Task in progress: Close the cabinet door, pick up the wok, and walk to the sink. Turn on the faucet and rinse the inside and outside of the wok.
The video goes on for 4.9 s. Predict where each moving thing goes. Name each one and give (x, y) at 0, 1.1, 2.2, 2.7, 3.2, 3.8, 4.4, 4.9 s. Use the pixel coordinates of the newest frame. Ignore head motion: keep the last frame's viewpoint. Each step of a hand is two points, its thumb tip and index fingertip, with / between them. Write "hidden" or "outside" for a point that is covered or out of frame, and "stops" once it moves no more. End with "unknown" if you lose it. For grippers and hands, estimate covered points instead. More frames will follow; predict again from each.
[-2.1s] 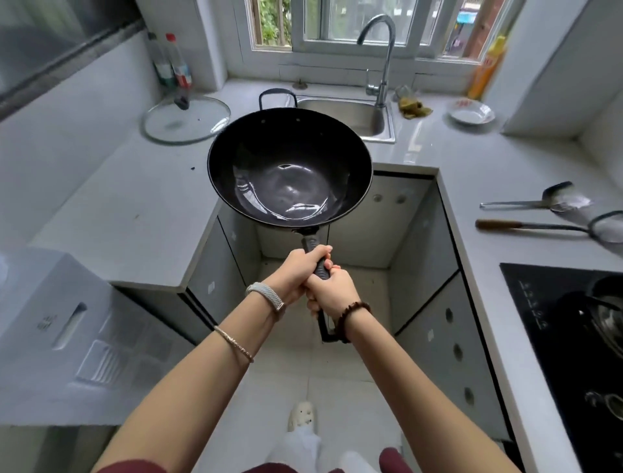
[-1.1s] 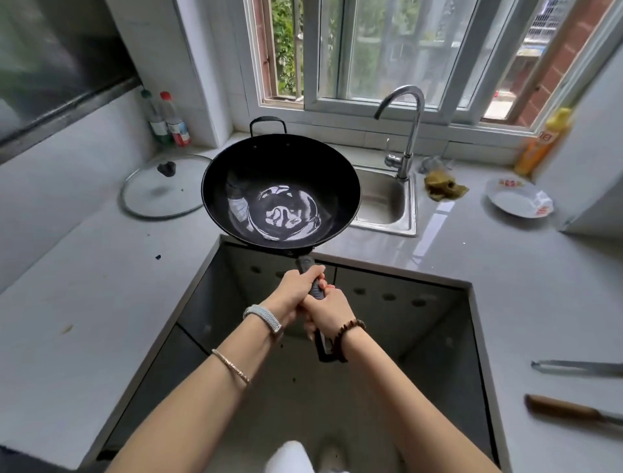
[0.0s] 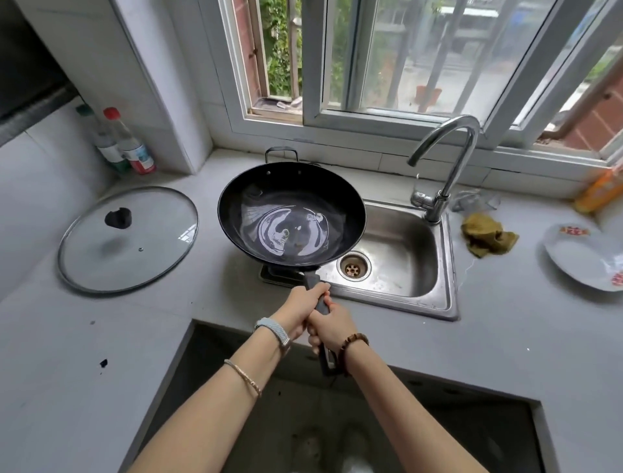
black wok with long handle: (291, 215) (324, 205) (327, 214) (327, 214) stops
chrome faucet lever: (420, 197) (420, 197) (420, 197) (420, 197) (418, 192) (409, 195) (406, 190) (414, 197)
left hand: (329, 287)/(326, 297) (356, 276)/(356, 283) (346, 295)/(355, 311) (336, 302)/(333, 319) (338, 302)/(335, 319) (339, 298)/(337, 316) (336, 295)/(333, 312) (336, 298)/(336, 309)
right hand: (309, 317)/(310, 313) (341, 299)/(340, 296) (345, 285)/(343, 303) (444, 222)/(439, 207) (427, 195)/(421, 177) (417, 195)/(405, 177) (416, 197)/(402, 175) (407, 217)/(404, 216)

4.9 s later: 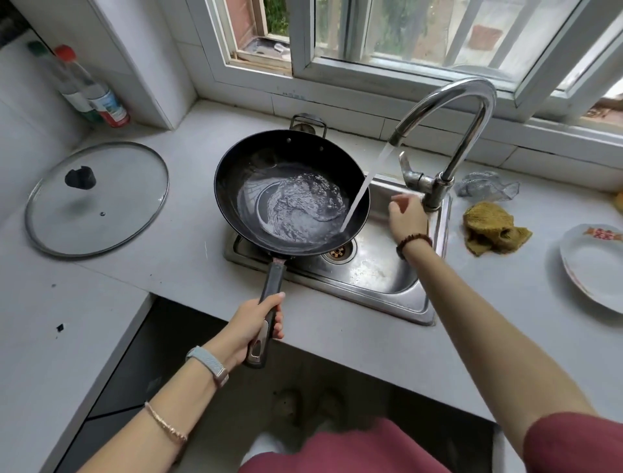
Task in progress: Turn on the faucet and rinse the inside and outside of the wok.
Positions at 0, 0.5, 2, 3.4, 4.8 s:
black wok with long handle: (292, 194) (288, 206) (276, 244) (257, 195) (280, 237)
left hand: (286, 295)/(283, 308) (268, 309)/(279, 315) (276, 349)/(277, 377) (276, 294)/(271, 308) (304, 320)/(302, 340)
right hand: (392, 204)/(391, 201) (241, 301)/(255, 315) (267, 346)/(259, 361) (234, 307)/(242, 335) (253, 346)/(270, 378)

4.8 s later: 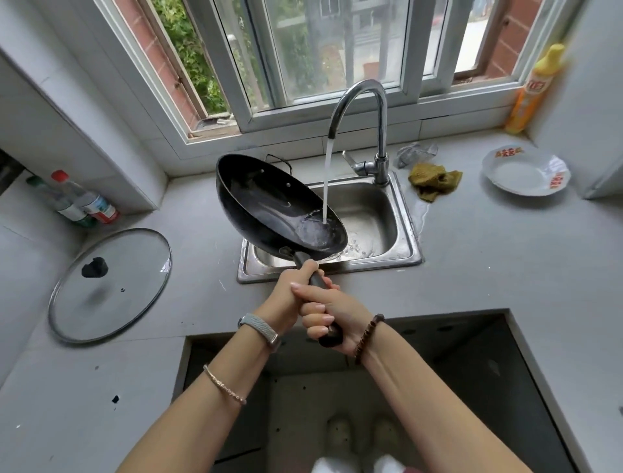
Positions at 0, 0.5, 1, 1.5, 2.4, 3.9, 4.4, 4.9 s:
black wok with long handle: (281, 207) (337, 226) (330, 235) (284, 234) (297, 234) (255, 187) (241, 167) (238, 158)
left hand: (321, 268)/(325, 278) (380, 261)/(384, 277) (383, 262)/(386, 274) (339, 252)/(341, 262) (356, 251)/(347, 259) (319, 251)/(324, 269) (302, 247)/(303, 264) (286, 246)/(288, 259)
right hand: (293, 287)/(313, 295) (347, 287)/(365, 286) (349, 283)/(363, 283) (307, 271)/(321, 269) (325, 264)/(337, 263) (295, 275)/(324, 287) unknown

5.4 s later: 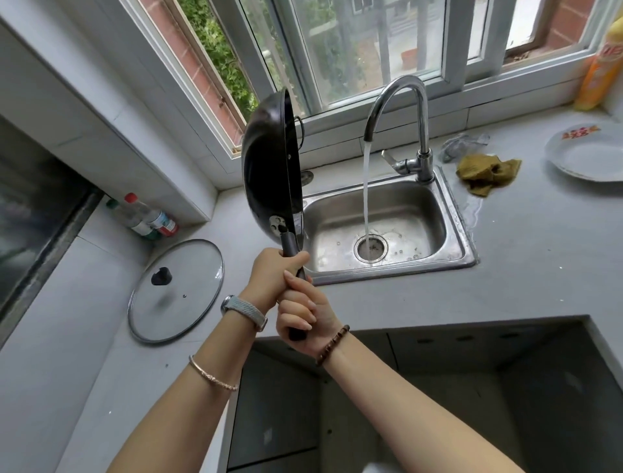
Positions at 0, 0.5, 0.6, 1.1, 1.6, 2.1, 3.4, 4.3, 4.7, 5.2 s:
black wok with long handle: (274, 171) (271, 174) (271, 173) (270, 174) (275, 180) (304, 184) (317, 165) (327, 170) (337, 164) (351, 184)
left hand: (306, 256)/(305, 272) (303, 258)/(304, 274) (303, 258)/(303, 273) (302, 260)/(302, 273) (321, 260)/(326, 273) (360, 253)/(369, 262) (372, 242)/(370, 247) (379, 248)/(377, 254) (385, 246)/(382, 253) (400, 254)/(394, 261)

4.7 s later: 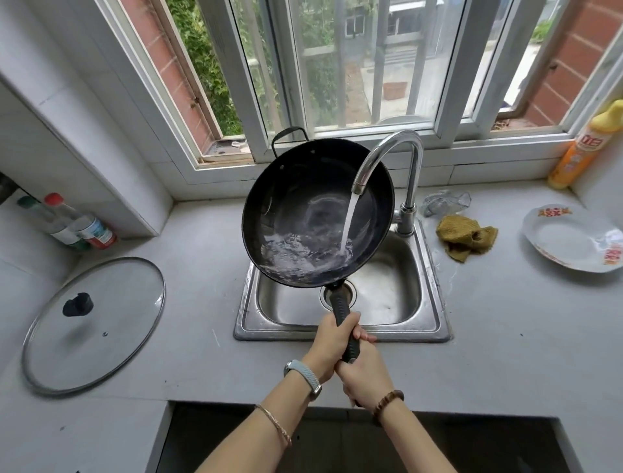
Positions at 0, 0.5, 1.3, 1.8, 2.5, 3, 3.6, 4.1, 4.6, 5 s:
black wok with long handle: (317, 213) (330, 240) (316, 245) (282, 252) (257, 257) (239, 225) (251, 231) (239, 225) (230, 228) (226, 229)
left hand: (359, 317)/(356, 329) (376, 332)/(370, 343) (354, 338)/(350, 349) (317, 341)/(322, 361) (289, 353)/(289, 373) (254, 344)/(256, 367) (252, 343)/(242, 360) (243, 336)/(230, 346) (236, 338)/(222, 350) (228, 342)/(219, 353)
right hand: (335, 359)/(336, 354) (354, 380)/(353, 369) (332, 393)/(331, 380) (291, 396)/(292, 363) (257, 400)/(275, 397) (211, 397)/(249, 426) (199, 422)/(234, 441) (190, 423)/(229, 440) (179, 427)/(218, 445) (169, 426)/(211, 443)

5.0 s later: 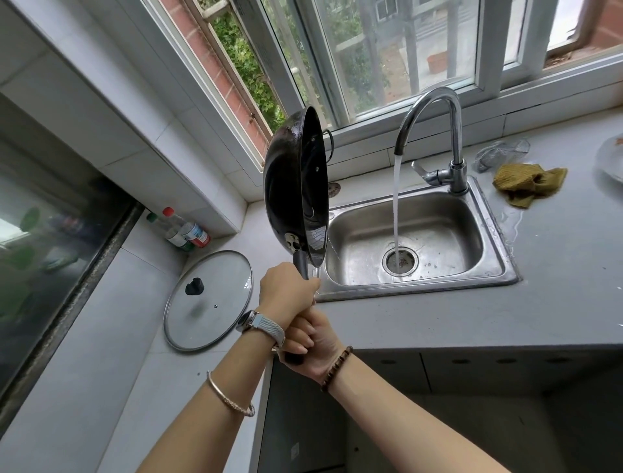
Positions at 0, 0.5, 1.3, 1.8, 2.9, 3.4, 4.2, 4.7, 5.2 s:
black wok with long handle: (297, 188) (298, 190) (299, 191) (302, 198) (292, 173) (286, 198) (334, 218) (370, 223) (367, 216)
left hand: (309, 279)/(303, 289) (309, 279)/(306, 291) (310, 280)/(309, 298) (314, 283)/(314, 302) (343, 251)/(330, 266) (315, 274)/(313, 289) (355, 286)/(355, 301) (394, 289)/(392, 307) (391, 285)/(389, 301)
right hand: (281, 309)/(308, 331) (280, 310)/(308, 331) (280, 307)/(306, 331) (288, 310)/(312, 332) (310, 310)/(323, 314) (292, 318)/(296, 328) (332, 322)/(337, 336) (361, 338)/(372, 338) (358, 334)/(365, 332)

